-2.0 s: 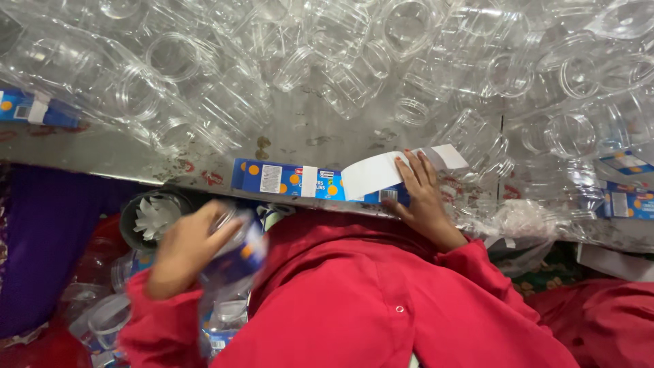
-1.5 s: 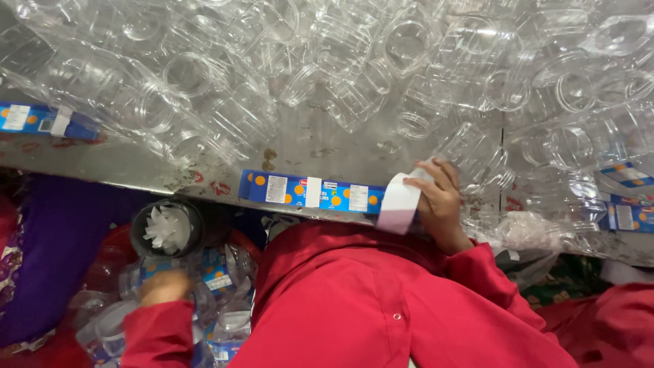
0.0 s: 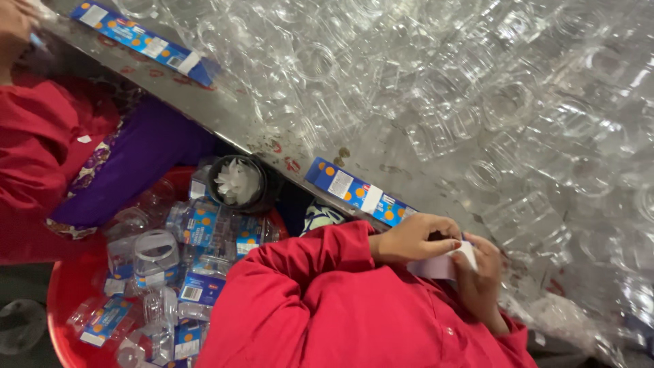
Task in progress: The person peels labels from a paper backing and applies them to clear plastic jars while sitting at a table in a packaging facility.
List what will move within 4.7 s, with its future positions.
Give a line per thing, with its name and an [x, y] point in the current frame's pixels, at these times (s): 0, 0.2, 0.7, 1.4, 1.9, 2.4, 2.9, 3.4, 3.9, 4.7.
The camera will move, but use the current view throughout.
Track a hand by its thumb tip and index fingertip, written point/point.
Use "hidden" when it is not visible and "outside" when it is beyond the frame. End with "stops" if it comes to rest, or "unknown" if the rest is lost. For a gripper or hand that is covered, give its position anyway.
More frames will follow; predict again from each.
blue label strip: [441, 264] [441, 261] [439, 268] [455, 254] [421, 201] [443, 240] [449, 246] [425, 213] [479, 287] [516, 293]
clear plastic jar: [451, 89] [451, 89] [451, 89] [451, 89] [451, 89] [451, 89] [451, 89] [451, 89] [451, 89] [422, 79]
left hand: [454, 246]/[454, 242] [452, 243]/[450, 240] [441, 251]/[445, 245] [441, 244]/[455, 244] [385, 164]/[385, 140] [450, 252]/[450, 248] [440, 263]/[443, 258] [415, 219]/[420, 212] [444, 260]/[475, 224] [368, 105]/[373, 83]
right hand: [461, 255]/[465, 243] [462, 254]/[462, 242] [452, 253]/[454, 246] [488, 249]/[465, 242] [472, 250]/[461, 243] [462, 256]/[464, 250] [463, 263]/[463, 258] [519, 340]/[521, 329] [486, 274]/[486, 235] [559, 295]/[556, 288]

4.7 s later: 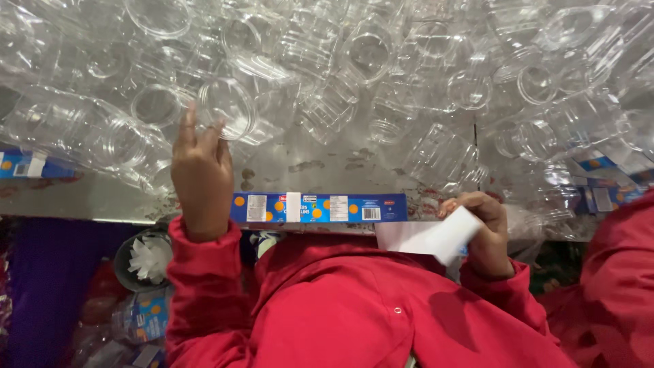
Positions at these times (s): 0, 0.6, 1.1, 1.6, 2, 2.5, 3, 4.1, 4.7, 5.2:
blue label strip: [434, 237] [399, 258] [394, 264] [388, 268] [383, 224] [394, 210] [376, 232] [279, 181] stops
clear plastic jar: [245, 105] [374, 253] [378, 255] [377, 256] [388, 237] [390, 203] [366, 210] [267, 161] stops
blue label strip: hidden hidden hidden hidden hidden hidden hidden [355, 219] [361, 216] [445, 174]
left hand: [225, 145]/[216, 125] [362, 234]/[360, 212] [365, 260]/[369, 208] [343, 270]/[375, 218] [351, 240]/[350, 226] [366, 229]/[358, 225] [353, 225]/[349, 220] [365, 230]/[366, 226] [355, 225]/[362, 211] [334, 214]/[329, 187]
right hand: [463, 220]/[459, 215] [405, 240]/[401, 242] [394, 261]/[386, 228] [401, 264]/[390, 240] [401, 262]/[394, 210] [405, 231]/[396, 229] [398, 219]/[413, 181] [385, 226]/[381, 211] [396, 219]/[394, 213] [481, 204]/[480, 201]

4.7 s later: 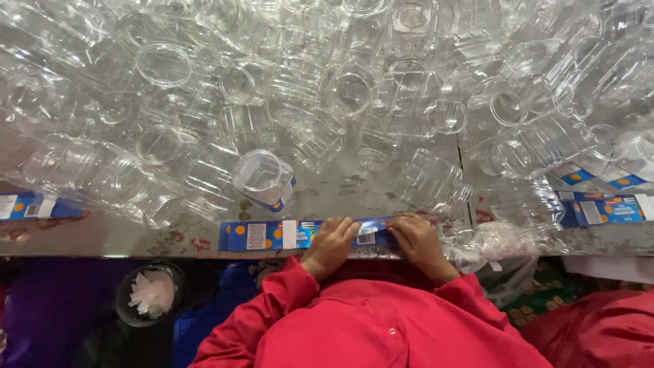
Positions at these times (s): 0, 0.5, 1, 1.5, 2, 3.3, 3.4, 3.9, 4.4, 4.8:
blue label strip: [358, 229] [435, 184] [414, 253] [407, 252] [392, 250] [384, 243] [395, 244] [308, 196] [366, 244] [370, 243]
left hand: [353, 239]/[358, 224] [331, 229]/[325, 202] [377, 253]/[380, 239] [370, 241]/[369, 241] [371, 243]/[371, 237] [358, 221]/[358, 212] [367, 227]/[368, 210] [263, 181]/[239, 160] [374, 257]/[368, 253] [371, 266]/[374, 259]
right hand: [392, 231]/[389, 225] [472, 211]/[470, 208] [391, 247]/[391, 233] [386, 243]/[378, 234] [420, 213]/[409, 218] [434, 201]/[431, 195] [413, 205]/[401, 204] [397, 224]/[392, 230] [385, 254]/[386, 251] [382, 269]/[383, 262]

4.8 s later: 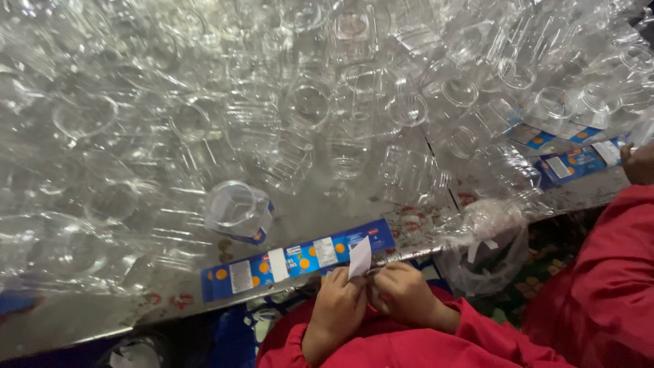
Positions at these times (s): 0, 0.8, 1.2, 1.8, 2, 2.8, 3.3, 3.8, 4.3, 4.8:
blue label strip: [358, 266] [371, 262] [416, 277] [446, 316] [444, 308] [411, 335] [417, 290] [407, 240] [420, 271] [402, 243]
clear plastic jar: [349, 153] [349, 153] [349, 153] [384, 203] [356, 285] [404, 332] [418, 304] [414, 256] [412, 272] [386, 249]
left hand: [364, 290]/[365, 283] [371, 277]/[370, 268] [382, 244]/[388, 230] [378, 224]/[381, 214] [325, 245]/[333, 232] [393, 326]/[386, 284] [380, 302]/[372, 290] [376, 279]/[374, 279] [398, 293]/[390, 286] [386, 292]/[365, 292]
right hand: [375, 289]/[375, 282] [486, 254]/[479, 253] [433, 274]/[429, 270] [473, 296]/[466, 297] [467, 286]/[461, 287] [423, 317]/[438, 316] [437, 311]/[421, 271] [416, 289]/[427, 263] [426, 285]/[421, 266] [431, 277]/[438, 253]

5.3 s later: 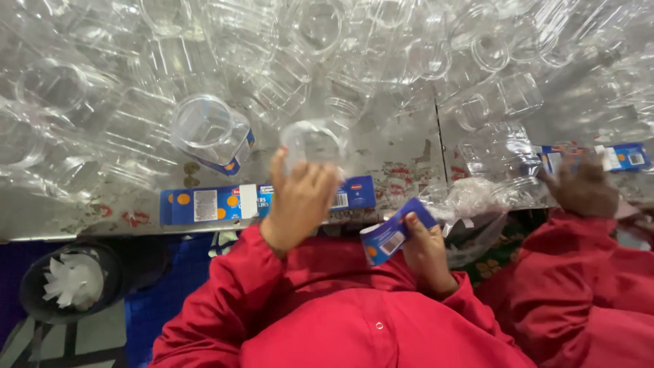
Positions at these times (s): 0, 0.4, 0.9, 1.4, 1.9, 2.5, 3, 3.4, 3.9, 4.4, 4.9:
blue label strip: [331, 170] [290, 159] stops
clear plastic jar: [315, 155] [288, 135] stops
blue label strip: [396, 233] [385, 232] [389, 243] [425, 253] [422, 263] [429, 266] [396, 245] [395, 239] [382, 233] [368, 253] [373, 249]
left hand: [340, 187]/[335, 175] [368, 215]/[363, 199] [357, 227]/[366, 222] [362, 259]/[362, 256] [354, 270]/[352, 261] [373, 274]/[379, 247] [389, 284]/[378, 217] [387, 257]/[379, 248] [358, 238]/[362, 210] [360, 237]/[359, 236] [366, 240]/[373, 230]
right hand: [417, 215]/[402, 215] [390, 222]/[385, 207] [385, 238]/[394, 212] [362, 236]/[357, 245] [357, 240]/[353, 241] [397, 218]/[375, 233] [470, 191]/[427, 218] [477, 215]/[427, 218] [408, 213]/[405, 185] [382, 236]/[374, 233] [374, 230]/[374, 225]

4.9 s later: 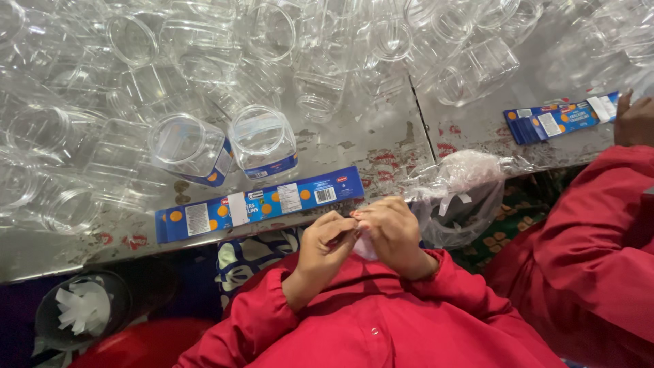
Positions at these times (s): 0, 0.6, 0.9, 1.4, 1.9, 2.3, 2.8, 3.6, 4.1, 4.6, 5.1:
blue label strip: [364, 241] [363, 242] [371, 225] [365, 222] [305, 208] [345, 221] [351, 219] [358, 221] [342, 213] [349, 223] [396, 236]
left hand: [357, 233]/[361, 223] [354, 231]/[361, 222] [351, 228]/[355, 221] [348, 234]/[366, 223] [254, 198]/[249, 174] [355, 242]/[351, 240] [351, 245]/[352, 240] [355, 249]/[355, 243] [343, 235]/[343, 227] [352, 243]/[350, 232] [207, 205]/[143, 207]
right hand: [362, 222]/[361, 217] [360, 223]/[361, 216] [422, 174]/[412, 181] [380, 208]/[361, 202] [382, 217]/[377, 219] [371, 235]/[380, 224] [356, 246]/[360, 240] [361, 249]/[365, 244] [466, 203]/[472, 192] [434, 206]/[433, 198] [409, 217]/[405, 216]

